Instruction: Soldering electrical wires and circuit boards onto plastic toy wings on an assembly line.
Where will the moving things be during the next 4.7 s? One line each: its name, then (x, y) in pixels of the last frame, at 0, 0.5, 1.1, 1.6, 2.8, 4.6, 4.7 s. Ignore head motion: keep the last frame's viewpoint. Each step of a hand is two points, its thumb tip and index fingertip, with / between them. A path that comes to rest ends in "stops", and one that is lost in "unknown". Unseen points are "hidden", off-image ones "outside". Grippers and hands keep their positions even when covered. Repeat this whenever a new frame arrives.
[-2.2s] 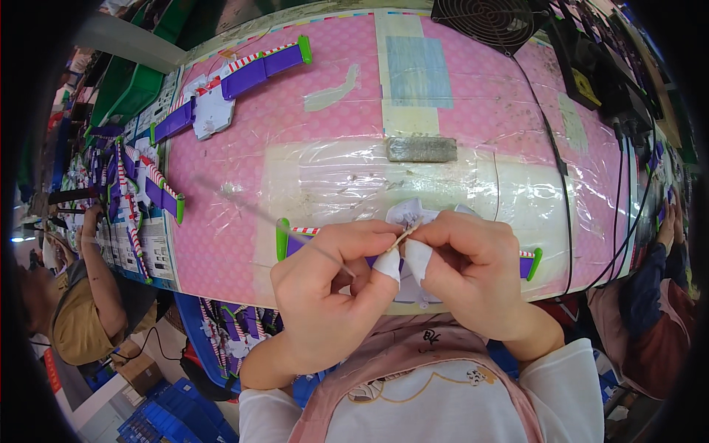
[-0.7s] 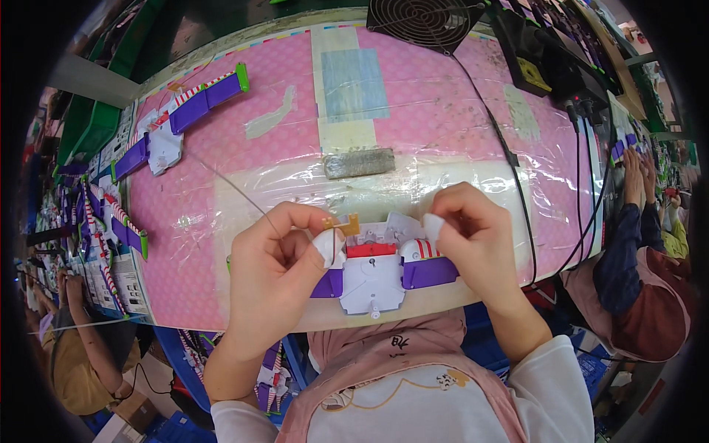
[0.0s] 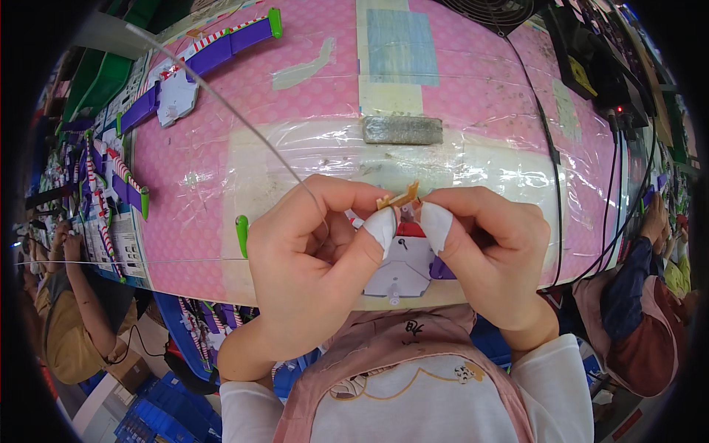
small green circuit board: (399, 198) (395, 200) (397, 213) (418, 211) (397, 135) stops
black soldering iron: hidden hidden hidden hidden (609, 74) (494, 161) (490, 159)
silver solder wire: (317, 206) (319, 212) (352, 211) (359, 214) (317, 207) (331, 202) (331, 199)
left hand: (380, 223)/(374, 199) (380, 225)/(375, 205) (366, 221)/(376, 204) (385, 238)/(396, 219) (313, 217)/(309, 206) (317, 214)/(311, 203) (317, 211)/(311, 200)
right hand: (437, 216)/(428, 196) (434, 224)/(428, 205) (435, 231)/(430, 213) (436, 214)/(421, 204) (631, 69)/(615, 62) (541, 145)/(533, 159) (536, 143)/(531, 162)

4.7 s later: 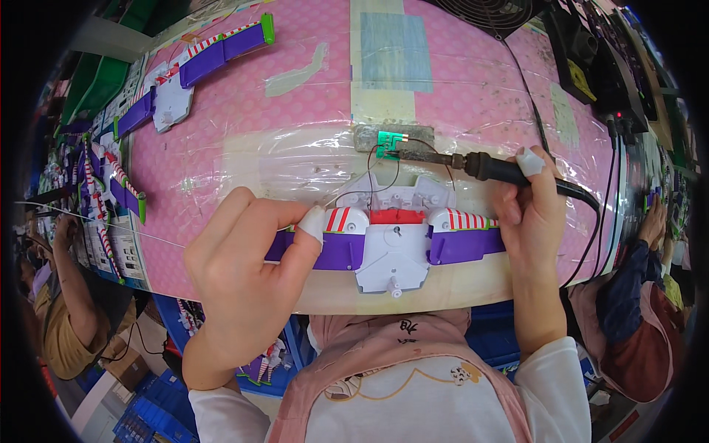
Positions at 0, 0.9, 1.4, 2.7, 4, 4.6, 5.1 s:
purple and white toy wing: (395, 248) (395, 248) outside outside hidden hidden hidden
purple and white toy wing: (171, 97) (171, 97) (171, 97) (406, 293) (394, 263) stops
black soldering iron: (483, 166) (605, 73) hidden hidden hidden hidden hidden
silver solder wire: (319, 210) (237, 191) (207, 185) (225, 272) (301, 239) (306, 234) (312, 225)
left hand: (306, 222)/(299, 212) (367, 151)/(378, 124) (205, 180)/(211, 149) (255, 259)/(263, 250) (341, 249)/(333, 230) (348, 259)/(339, 244) (352, 264)/(344, 247)
right hand: (530, 151)/(524, 170) (592, 97)/(582, 101) outside (360, 226)/(350, 212) (386, 244)/(377, 235) (383, 244)/(376, 239) (386, 245)/(381, 235)

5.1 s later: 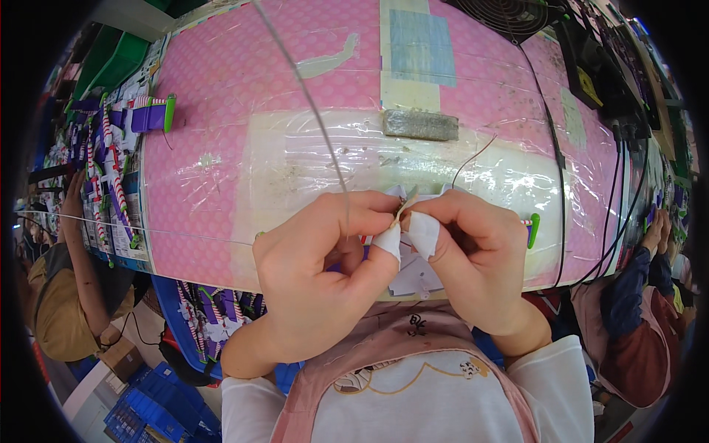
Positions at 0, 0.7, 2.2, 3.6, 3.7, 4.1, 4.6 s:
small green circuit board: (404, 204) (412, 187) (403, 183) (421, 137) stops
black soldering iron: hidden hidden hidden hidden hidden (621, 102) (510, 157)
silver solder wire: (346, 199) (298, 223) (336, 182) (376, 185) (355, 178) (348, 190) (351, 186)
left hand: (383, 240)/(377, 222) (377, 222)/(401, 186) (390, 203)/(381, 186) (409, 168)/(407, 148) (400, 165)/(396, 149) (346, 196)/(342, 191) (345, 195)/(340, 189)
right hand: (416, 223)/(411, 214) (425, 205)/(417, 207) (444, 216)/(441, 198) (435, 107)/(454, 105) (481, 90)/(487, 92) (646, 126)/(629, 110) (554, 153)/(544, 172)

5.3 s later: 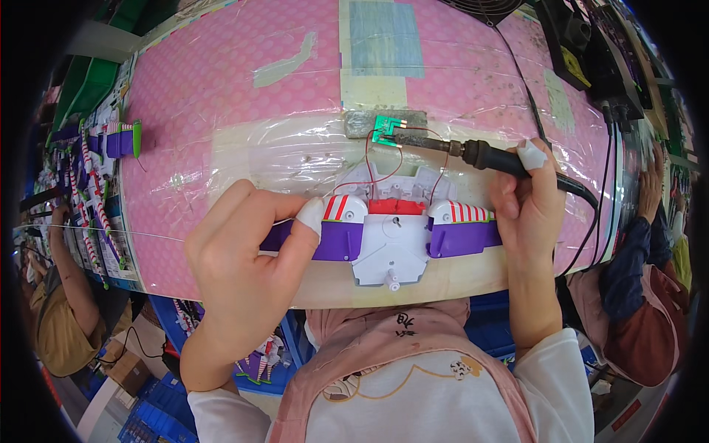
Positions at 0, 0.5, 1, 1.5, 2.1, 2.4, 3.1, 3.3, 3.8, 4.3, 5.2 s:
purple and white toy wing: (393, 243) (393, 243) (393, 243) (393, 243) (393, 243) (393, 243) (393, 243) (393, 243) outside outside hidden
purple and white toy wing: (100, 146) (100, 146) (100, 146) (100, 146) (100, 146) (100, 146) (100, 146) (100, 146) (100, 146) (91, 154) (387, 273)
black soldering iron: (482, 155) (504, 144) (492, 150) (626, 121) (488, 157) (483, 155) (631, 77) (604, 42) hidden hidden hidden
silver solder wire: (315, 200) (281, 190) (307, 189) (288, 181) (318, 184) (324, 176) (365, 100) (246, 137) (120, 185) (122, 201) (221, 232)
left hand: (305, 211)/(296, 208) (282, 195)/(273, 195) (301, 199)/(291, 195) (286, 189)/(275, 186) (314, 191)/(302, 189) (318, 183)/(304, 186) (356, 109)/(343, 114) (259, 146)/(287, 155) (117, 167)/(133, 139) (147, 172)/(148, 149) (234, 217)/(226, 181)
right hand: (530, 143)/(524, 165) (548, 144)/(539, 162) (538, 144)/(532, 167) (649, 139)/(638, 145) (540, 156)/(525, 171) (535, 151)/(521, 168) (635, 70)/(632, 80) (583, 56)/(573, 55) outside outside/(223, 17) (355, 231)/(337, 219)

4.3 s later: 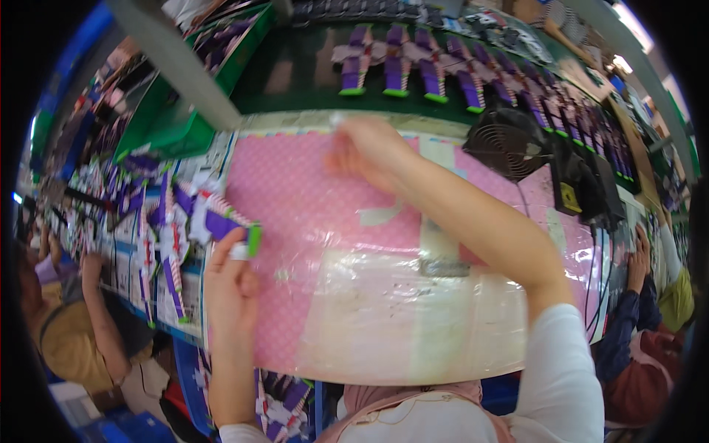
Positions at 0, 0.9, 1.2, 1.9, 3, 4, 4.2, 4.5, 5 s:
purple and white toy wing: (202, 210) (448, 358) (441, 348) stops
small green circuit board: hidden hidden hidden (422, 312) (430, 316) (443, 310) (441, 301) (438, 306) (431, 303)
silver solder wire: (222, 266) (337, 323) (416, 309) (381, 295) (382, 326) (408, 303) (401, 341) (394, 309) (392, 294)
left hand: (256, 252)/(256, 231) (349, 314)/(348, 289) (446, 314)/(444, 304) (421, 323)/(413, 313) (413, 335)/(414, 318) (420, 322)/(430, 307) (422, 321)/(442, 309) (419, 314)/(424, 304) (419, 312)/(418, 305)
right hand: (340, 118)/(333, 136) (430, 332)/(422, 325) (442, 362)/(439, 355) (463, 327)/(453, 319) (437, 331)/(435, 322) (455, 315)/(450, 313) (451, 309)/(444, 317) (505, 288)/(508, 297) (505, 323)/(494, 319)

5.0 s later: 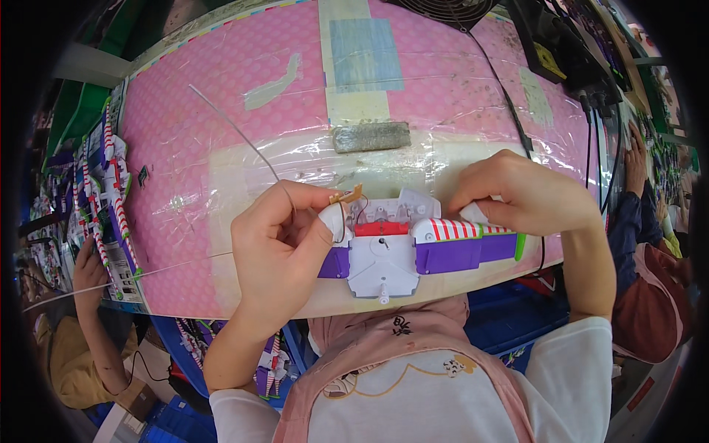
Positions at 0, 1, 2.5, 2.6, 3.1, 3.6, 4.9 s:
small green circuit board: (348, 196) (368, 196) (375, 202) (374, 202) (391, 205) (368, 150) (370, 145)
silver solder wire: (286, 194) (287, 199) (300, 210) (300, 210) (286, 248) (318, 193) (312, 211)
left hand: (332, 212)/(329, 201) (352, 219)/(345, 199) (360, 227)/(354, 210) (358, 230)/(353, 210) (367, 238)/(377, 223) (360, 185)/(356, 154) (303, 223)/(296, 214)
right hand: (475, 213)/(458, 209) (408, 217)/(401, 201) (411, 214)/(404, 198) (408, 215)/(401, 199) (407, 210)/(394, 210) (395, 103)/(412, 102) (511, 130)/(501, 138)

